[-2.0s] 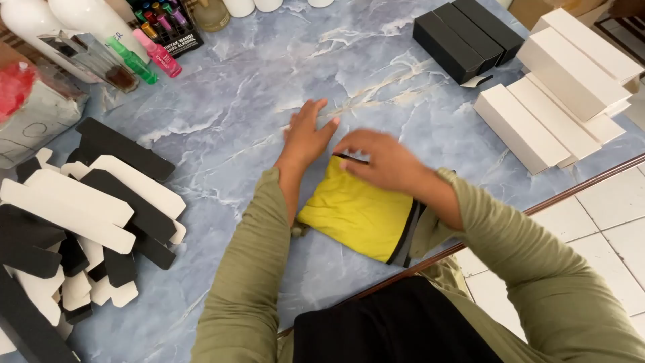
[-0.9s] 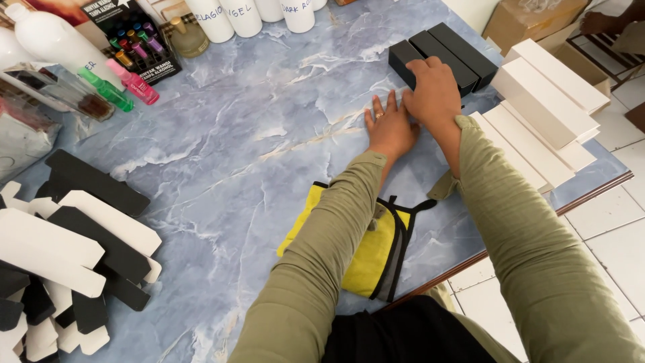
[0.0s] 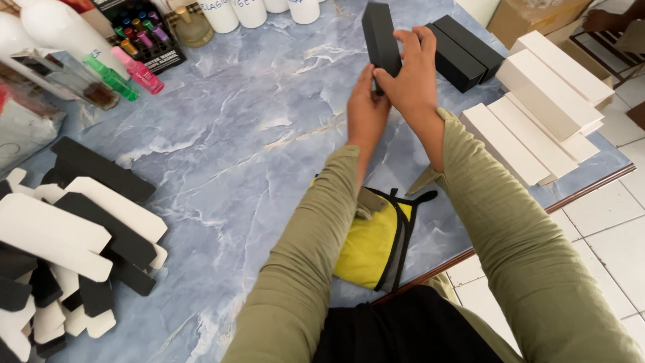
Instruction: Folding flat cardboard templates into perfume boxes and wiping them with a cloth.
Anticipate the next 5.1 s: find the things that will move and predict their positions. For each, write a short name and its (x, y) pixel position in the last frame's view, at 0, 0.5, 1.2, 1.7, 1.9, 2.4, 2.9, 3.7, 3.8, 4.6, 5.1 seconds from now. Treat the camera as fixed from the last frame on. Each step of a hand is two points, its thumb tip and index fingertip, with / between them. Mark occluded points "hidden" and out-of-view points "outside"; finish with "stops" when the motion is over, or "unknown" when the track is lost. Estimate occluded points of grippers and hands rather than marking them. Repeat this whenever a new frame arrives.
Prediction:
black cardboard perfume box: (381, 45) (223, 99) (185, 140) (185, 137) (190, 131) (191, 132) (190, 142) (185, 141) (185, 141) (193, 134) (202, 107)
left hand: (387, 91)/(372, 64) (268, 130)/(229, 104) (214, 138)/(218, 133) (214, 139)/(219, 132) (221, 137)/(223, 129) (220, 138)/(226, 131) (204, 144)/(220, 130) (217, 137)/(217, 131) (218, 137)/(218, 132) (232, 136)/(220, 128) (242, 138)/(217, 119)
right hand: (377, 72)/(393, 38) (252, 124)/(256, 96) (252, 148)/(255, 126) (257, 144)/(257, 137) (256, 144)/(257, 137) (248, 145)/(255, 137) (261, 141)/(257, 129) (249, 138)/(251, 123) (249, 137)/(251, 122) (257, 139)/(255, 123) (260, 127)/(253, 129)

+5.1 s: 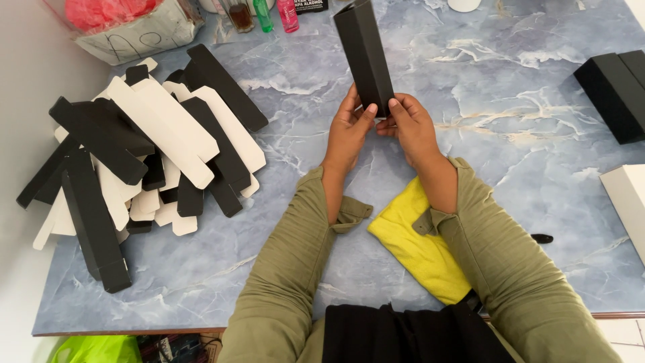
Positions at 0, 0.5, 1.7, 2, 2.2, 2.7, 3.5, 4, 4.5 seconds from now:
black cardboard perfume box: (365, 58) (373, 59) (424, 87) (423, 82) (414, 81) (412, 83) (415, 82) (412, 88) (414, 92)
left hand: (376, 105)/(357, 77) (376, 104)/(361, 78) (389, 132)/(393, 99) (380, 120)/(370, 90) (368, 114)/(355, 85) (365, 106)/(357, 88) (371, 113)/(360, 86) (370, 108)/(362, 89) (376, 116)/(366, 85)
right hand: (394, 100)/(383, 99) (385, 102)/(380, 101) (434, 79)/(472, 51) (436, 78)/(471, 59) (440, 79)/(465, 64) (442, 80)/(455, 78) (442, 87)/(457, 72) (455, 85)/(458, 82) (460, 90)/(461, 74)

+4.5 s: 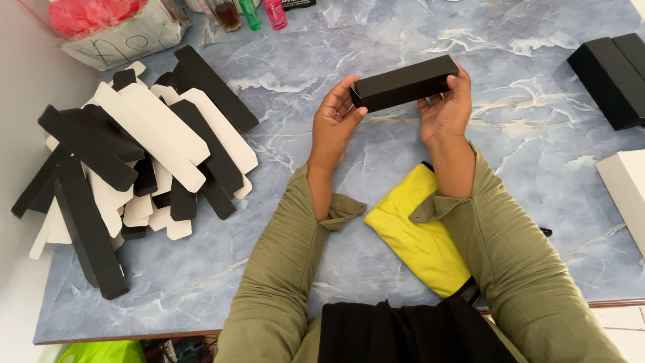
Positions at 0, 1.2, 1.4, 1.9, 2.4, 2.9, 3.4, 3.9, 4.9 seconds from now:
black cardboard perfume box: (404, 84) (380, 88) (377, 89) (367, 98) (365, 94) (355, 94) (371, 82) (404, 78) (400, 75)
left hand: (366, 110)/(354, 79) (356, 112)/(334, 78) (355, 112)/(334, 79) (356, 109)/(332, 79) (333, 98)/(334, 76) (325, 97)/(319, 78) (334, 95)/(324, 85) (362, 111)/(344, 94) (372, 108)/(378, 93)
right hand: (450, 80)/(451, 63) (402, 93)/(441, 54) (396, 96)/(410, 71) (375, 118)/(403, 71) (380, 119)/(392, 77) (382, 113)/(379, 79) (400, 103)/(409, 59) (439, 74)/(469, 49) (408, 80)/(404, 74)

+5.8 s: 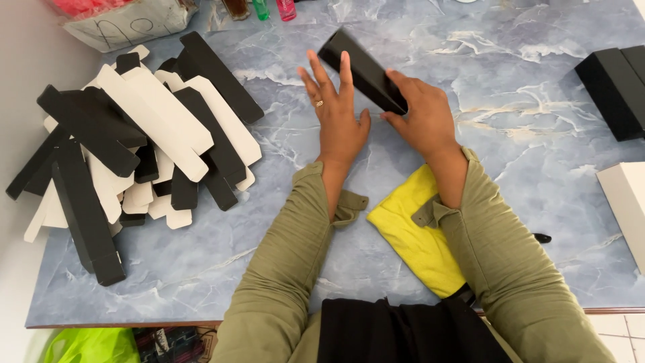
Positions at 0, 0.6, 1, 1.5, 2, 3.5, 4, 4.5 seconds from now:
black cardboard perfume box: (365, 73) (346, 96) (347, 95) (348, 93) (343, 89) (346, 82) (356, 79) (339, 79)
left hand: (362, 109)/(344, 56) (364, 104)/(362, 75) (365, 104)/(362, 75) (360, 100)/(357, 78) (356, 95)/(348, 83) (368, 102)/(374, 81) (362, 98)/(366, 79) (353, 95)/(355, 69)
right hand: (382, 116)/(390, 72) (388, 96)/(400, 79) (387, 99)/(387, 85) (382, 105)/(383, 81) (366, 118)/(361, 93) (398, 90)/(400, 65) (410, 80)/(400, 89) (389, 97)/(384, 76)

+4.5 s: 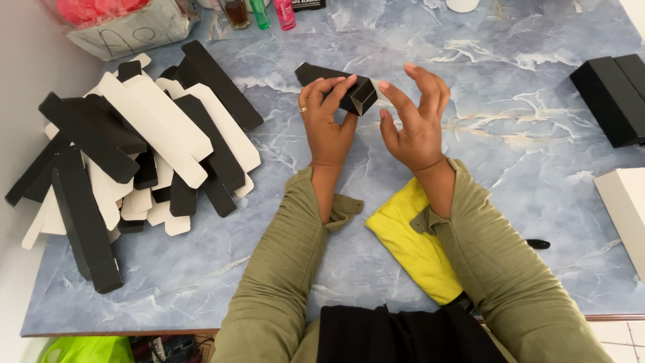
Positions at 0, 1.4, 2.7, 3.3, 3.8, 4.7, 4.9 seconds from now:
black cardboard perfume box: (338, 87) (337, 86) (353, 66) (364, 112) (372, 140) (375, 115) (384, 105)
left hand: (352, 103)/(354, 77) (348, 105)/(356, 77) (358, 95)/(359, 104) (364, 103)/(361, 110) (369, 108)/(365, 117) (368, 106)/(364, 123) (382, 113)/(378, 131)
right hand: (387, 105)/(382, 85) (368, 122)/(371, 80) (404, 94)/(391, 79) (367, 127)/(368, 126) (383, 107)/(383, 119) (378, 103)/(378, 114) (392, 98)/(390, 110)

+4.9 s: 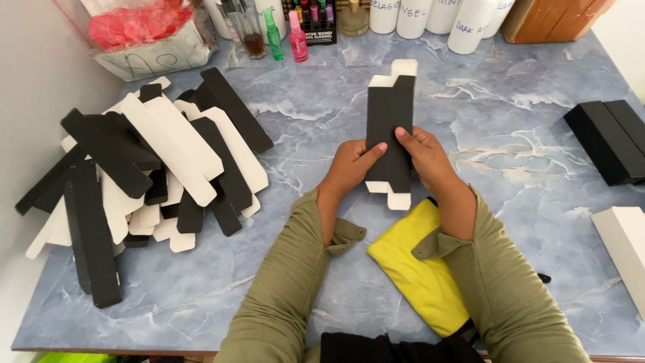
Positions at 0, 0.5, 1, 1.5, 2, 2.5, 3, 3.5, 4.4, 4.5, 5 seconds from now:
black cardboard perfume box: (389, 135) (376, 121) (377, 144) (383, 172) (385, 178) (395, 133) (375, 142) (384, 147) (381, 135) (385, 133) (373, 133)
left hand: (387, 142)/(383, 159) (378, 134)/(376, 150) (379, 134)/(376, 148) (384, 138)/(379, 151) (388, 146)/(380, 153) (391, 149)/(385, 158) (374, 131)/(375, 148) (380, 138)/(381, 153) (359, 127)/(381, 143) (379, 147)/(387, 128) (376, 135)/(377, 135)
right hand: (396, 129)/(395, 140) (378, 141)/(378, 155) (381, 147)/(384, 159) (389, 135)/(388, 147) (394, 131)/(391, 139) (397, 125)/(397, 133) (373, 151)/(374, 162) (384, 137)/(382, 146) (386, 136)/(389, 123) (394, 129)/(391, 123) (412, 120)/(391, 136)

